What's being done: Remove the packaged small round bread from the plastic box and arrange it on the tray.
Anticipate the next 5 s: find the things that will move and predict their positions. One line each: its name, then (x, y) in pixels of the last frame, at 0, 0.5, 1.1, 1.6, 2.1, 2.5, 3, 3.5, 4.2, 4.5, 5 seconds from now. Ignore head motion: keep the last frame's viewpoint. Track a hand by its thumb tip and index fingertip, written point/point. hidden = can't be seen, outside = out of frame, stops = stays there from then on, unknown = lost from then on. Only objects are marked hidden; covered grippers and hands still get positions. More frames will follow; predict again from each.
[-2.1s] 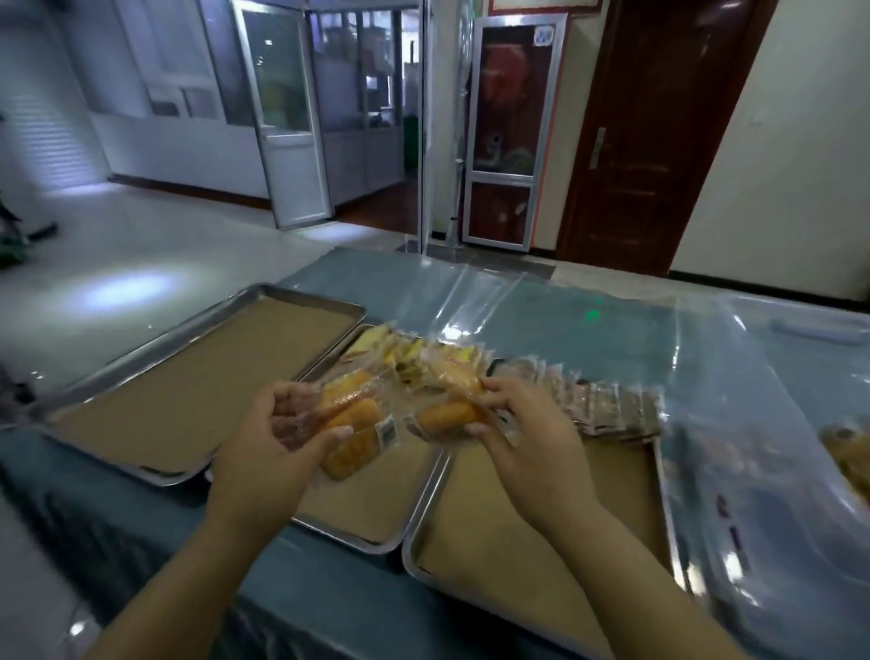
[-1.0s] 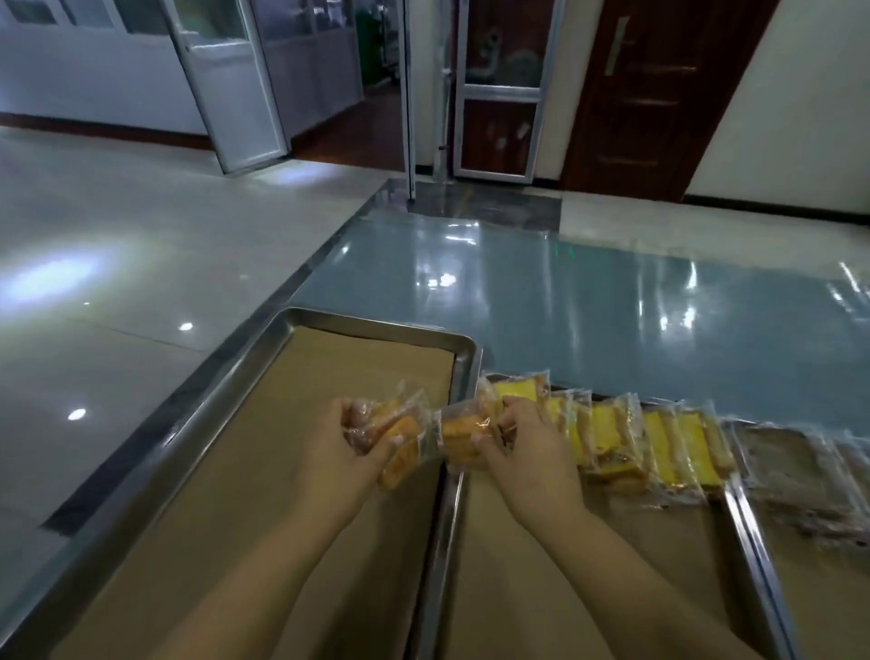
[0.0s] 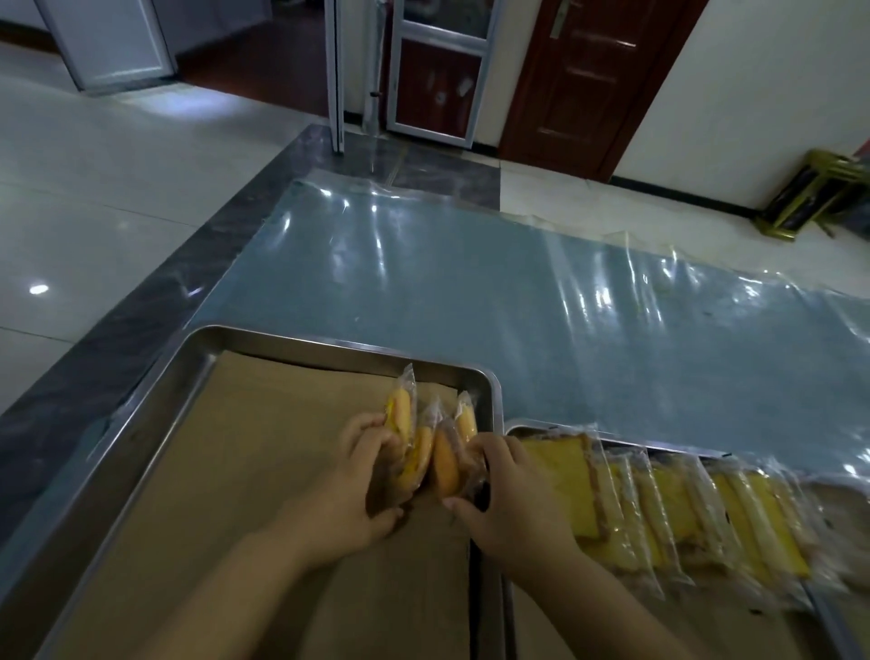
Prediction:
bunch of wrapped small round breads: (409, 434) (410, 399) (408, 415) stops
bunch of wrapped small round breads: (455, 445) (460, 405) (469, 411) stops
left hand: (410, 513)/(405, 443) (414, 448)/(424, 399) outside/(629, 586) unknown
right hand: (438, 494)/(458, 436) (445, 439)/(465, 390) outside/(740, 573) unknown

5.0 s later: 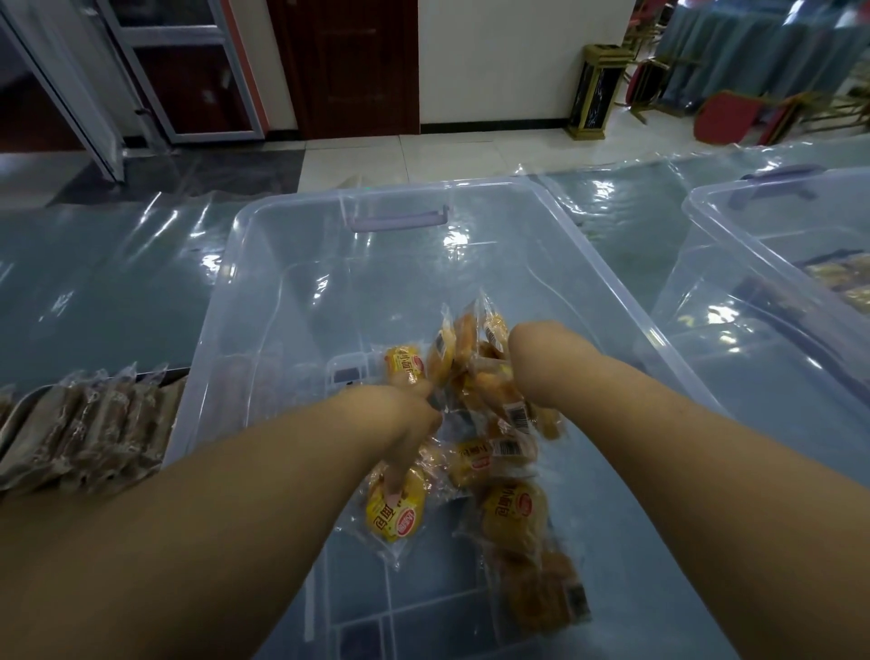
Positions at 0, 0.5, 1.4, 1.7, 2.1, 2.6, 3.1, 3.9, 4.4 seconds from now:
bunch of wrapped small round breads: (398, 495) (407, 466) hidden hidden hidden outside outside outside outside
bunch of wrapped small round breads: (510, 395) (509, 359) hidden hidden outside outside outside outside outside
left hand: (390, 494)/(431, 427) (402, 473)/(445, 390) unknown
right hand: (538, 374)/(533, 371) (550, 338)/(546, 343) unknown

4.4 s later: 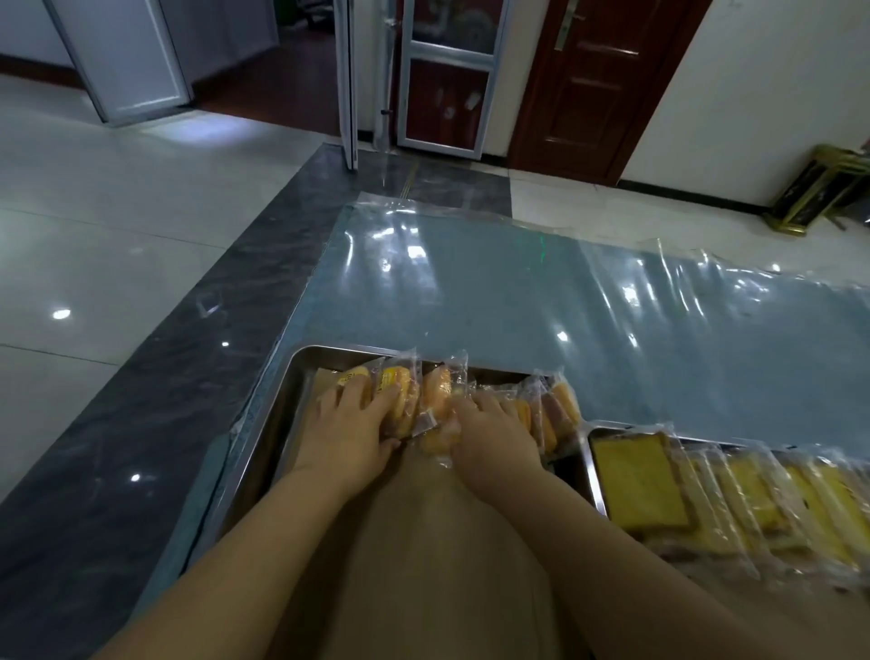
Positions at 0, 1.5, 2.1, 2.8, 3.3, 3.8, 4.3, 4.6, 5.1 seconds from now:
left hand: (397, 434)/(395, 373) outside outside outside outside outside outside outside outside

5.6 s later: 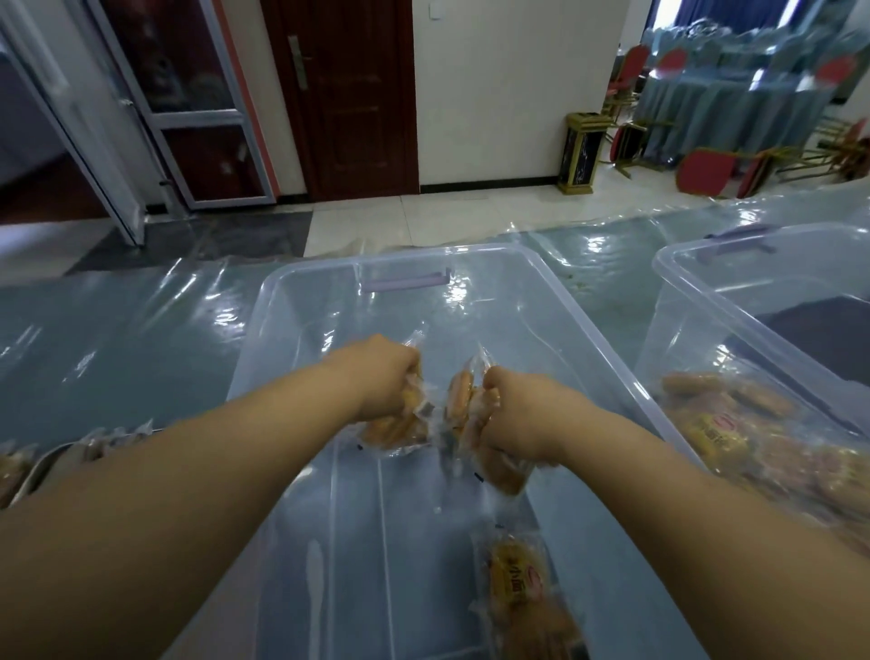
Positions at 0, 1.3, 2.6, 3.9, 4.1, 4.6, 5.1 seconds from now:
bunch of wrapped small round breads: (397, 415) hidden outside outside outside outside outside
bunch of wrapped small round breads: (492, 438) hidden outside outside outside outside outside

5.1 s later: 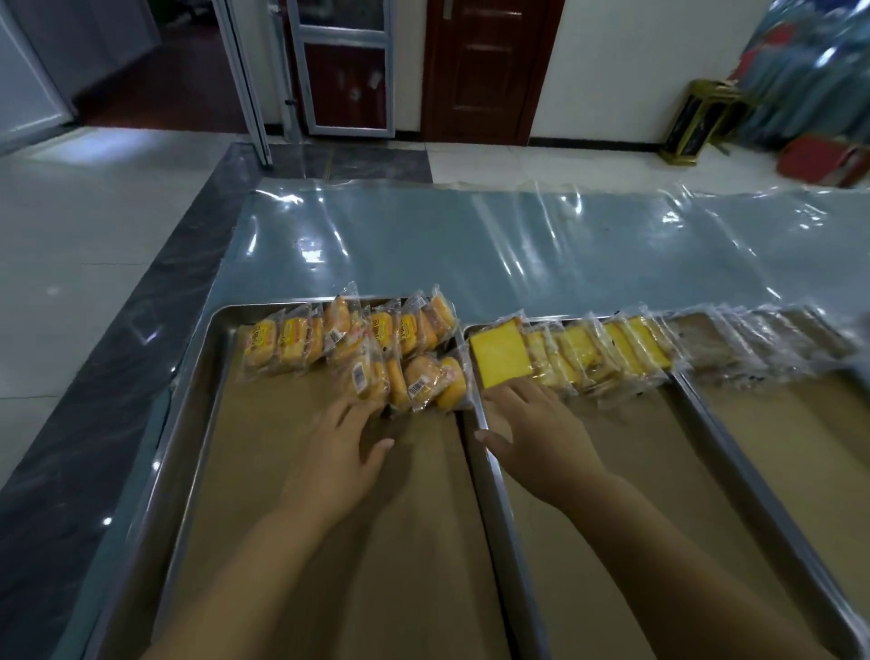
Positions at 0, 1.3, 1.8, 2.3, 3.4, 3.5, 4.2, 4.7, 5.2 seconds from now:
left hand: (390, 437)/(382, 400) outside outside outside outside outside outside outside outside
right hand: (478, 432)/(479, 391) outside outside outside outside outside outside outside outside

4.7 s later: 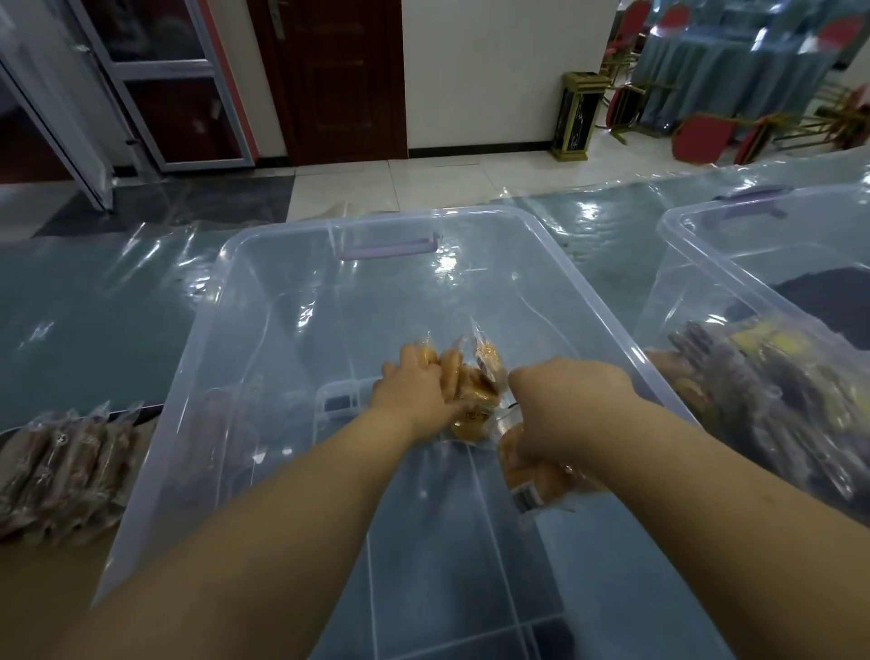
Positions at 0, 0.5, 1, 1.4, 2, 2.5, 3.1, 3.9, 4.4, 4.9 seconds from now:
bunch of wrapped small round breads: (438, 370) (424, 361) (143, 346) hidden hidden outside outside outside outside outside
bunch of wrapped small round breads: (541, 468) (529, 449) (410, 360) hidden hidden outside outside outside outside outside
left hand: (471, 395)/(442, 375) (394, 346)/(394, 347) (57, 297)/(97, 349) unknown
right hand: (519, 423)/(518, 398) (506, 418)/(512, 386) (396, 334)/(462, 278) unknown

